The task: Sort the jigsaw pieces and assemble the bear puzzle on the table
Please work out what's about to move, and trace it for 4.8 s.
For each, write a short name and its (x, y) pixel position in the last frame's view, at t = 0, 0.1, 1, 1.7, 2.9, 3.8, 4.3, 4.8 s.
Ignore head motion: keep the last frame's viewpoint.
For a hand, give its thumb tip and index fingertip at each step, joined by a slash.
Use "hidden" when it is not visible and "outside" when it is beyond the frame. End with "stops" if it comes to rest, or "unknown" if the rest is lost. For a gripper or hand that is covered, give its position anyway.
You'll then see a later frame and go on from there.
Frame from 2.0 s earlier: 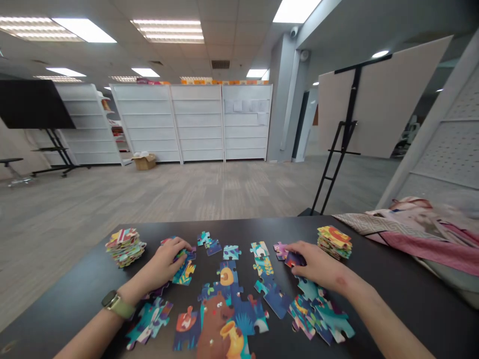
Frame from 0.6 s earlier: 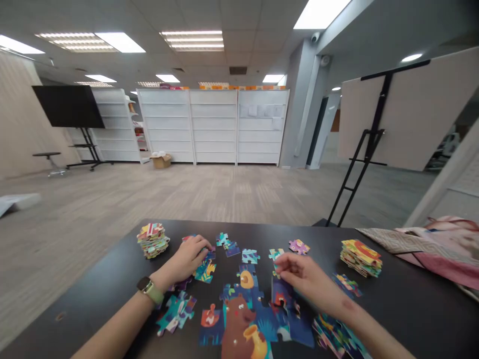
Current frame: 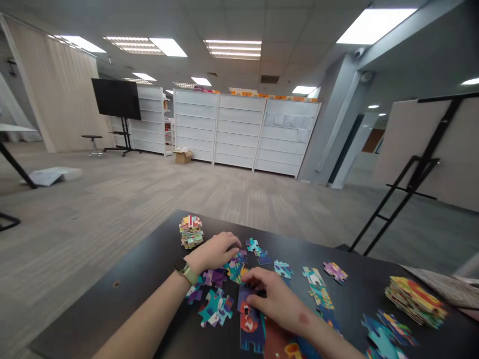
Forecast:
navy puzzle piece with red patch: (247, 300) (248, 303) (254, 309) stops
navy puzzle piece with orange pattern: (397, 327) (397, 327) (397, 327) (397, 327) (301, 310) (301, 315) stops
left hand: (239, 250)/(242, 251) (238, 250)/(241, 250) (246, 257)/(248, 259) (269, 358)/(283, 313) outside/(280, 318) outside/(314, 342) (305, 329)/(304, 334) outside/(313, 338)
right hand: (253, 301)/(241, 284) (254, 302)/(242, 287) outside outside (300, 318)/(293, 298) (354, 287)/(334, 279) (365, 317)/(344, 303) (338, 315)/(329, 301)

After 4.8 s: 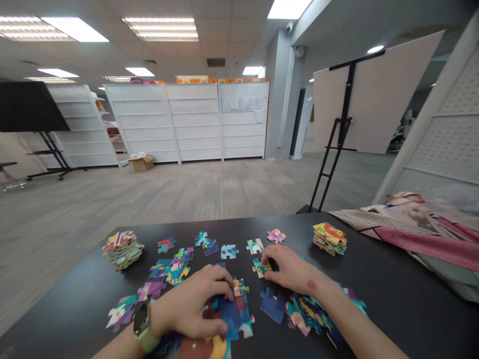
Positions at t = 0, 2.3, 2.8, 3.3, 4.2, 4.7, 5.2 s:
teal puzzle piece with yellow leaves: (261, 267) hidden hidden outside outside outside outside
blue, teal and purple puzzle piece: (184, 254) hidden (180, 255) outside (269, 339) (290, 332) (289, 332)
left hand: (229, 341)/(237, 309) (195, 256)/(201, 255) (181, 261)/(190, 249) (257, 353)/(249, 346) outside/(248, 339) outside/(240, 325) outside/(239, 325)

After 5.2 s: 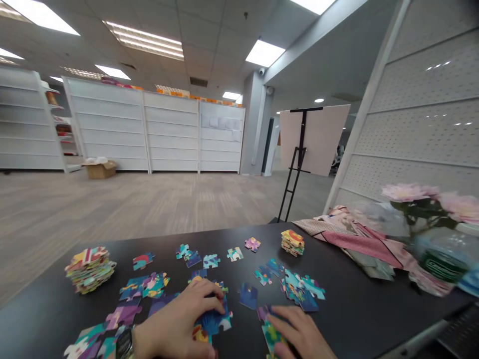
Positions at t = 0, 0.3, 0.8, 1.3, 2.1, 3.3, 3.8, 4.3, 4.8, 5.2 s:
teal puzzle piece with yellow leaves: (274, 338) (279, 352) hidden hidden (278, 350) stops
turquoise puzzle piece with white tab: (293, 280) (290, 278) (241, 357) outside (245, 356) (225, 339) (223, 344) (243, 341) stops
left hand: outside/(225, 319) outside/(225, 318) outside/(227, 319) outside outside/(246, 352) outside/(235, 321) outside/(231, 329) outside/(248, 328) (231, 348)/(244, 321) (221, 328)/(236, 317)
right hand: (277, 338)/(267, 315) (288, 275)/(290, 270) (252, 343)/(235, 327) unknown

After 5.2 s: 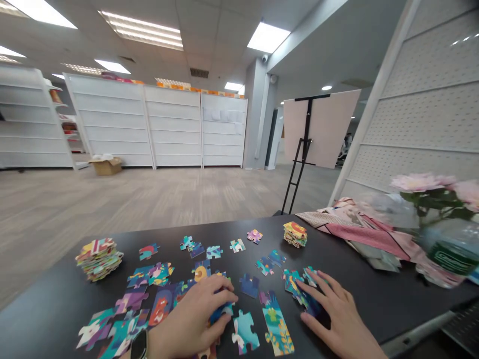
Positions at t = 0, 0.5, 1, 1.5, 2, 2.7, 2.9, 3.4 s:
white and teal puzzle piece: (237, 245) (237, 245) (239, 250) (258, 319) (263, 343) stops
left hand: (224, 315)/(238, 305) (216, 301)/(226, 298) (219, 316)/(230, 300) outside/(238, 344) outside/(264, 330) (266, 349)/(266, 337) (262, 337)/(260, 334) outside/(264, 333)
right hand: (307, 309)/(301, 283) (289, 277)/(279, 271) (242, 254)/(234, 243) (252, 306)/(258, 305) (283, 349)/(270, 307) (288, 358)/(274, 318) (285, 355)/(274, 319) (287, 350)/(273, 317)

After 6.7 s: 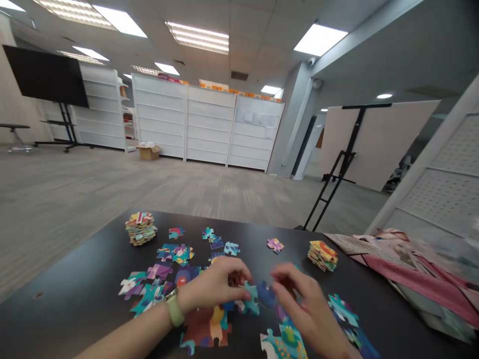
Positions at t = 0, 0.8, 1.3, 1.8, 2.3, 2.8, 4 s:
turquoise puzzle piece with white tab: (249, 297) (258, 261) (260, 263) (257, 261) (259, 260) (258, 260) hidden
teal and yellow patterned puzzle piece: (183, 254) (189, 253) (191, 253) (191, 240) (193, 239) (216, 240) (232, 256)
left hand: (253, 301)/(251, 288) (183, 267)/(193, 247) (183, 261)/(192, 247) (187, 234)/(194, 226) (192, 249)/(193, 239) (221, 249)/(219, 240) (237, 262)/(235, 258)
right hand: (260, 288)/(257, 273) (265, 260)/(262, 250) (266, 255)/(258, 253) (262, 255)/(259, 256) (264, 255)/(259, 257) (260, 259)/(256, 260) (253, 268)/(246, 258)

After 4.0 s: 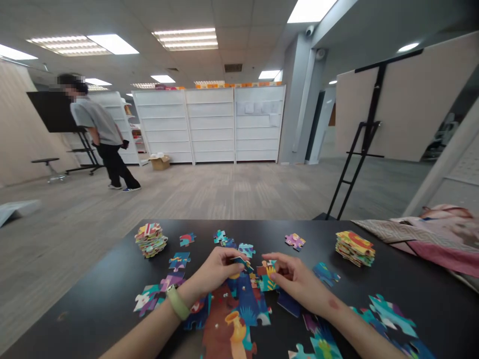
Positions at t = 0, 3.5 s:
teal and yellow patterned puzzle piece: (244, 262) outside
left hand: (249, 269)/(247, 264) outside/(256, 343)
right hand: (270, 273)/(261, 261) outside

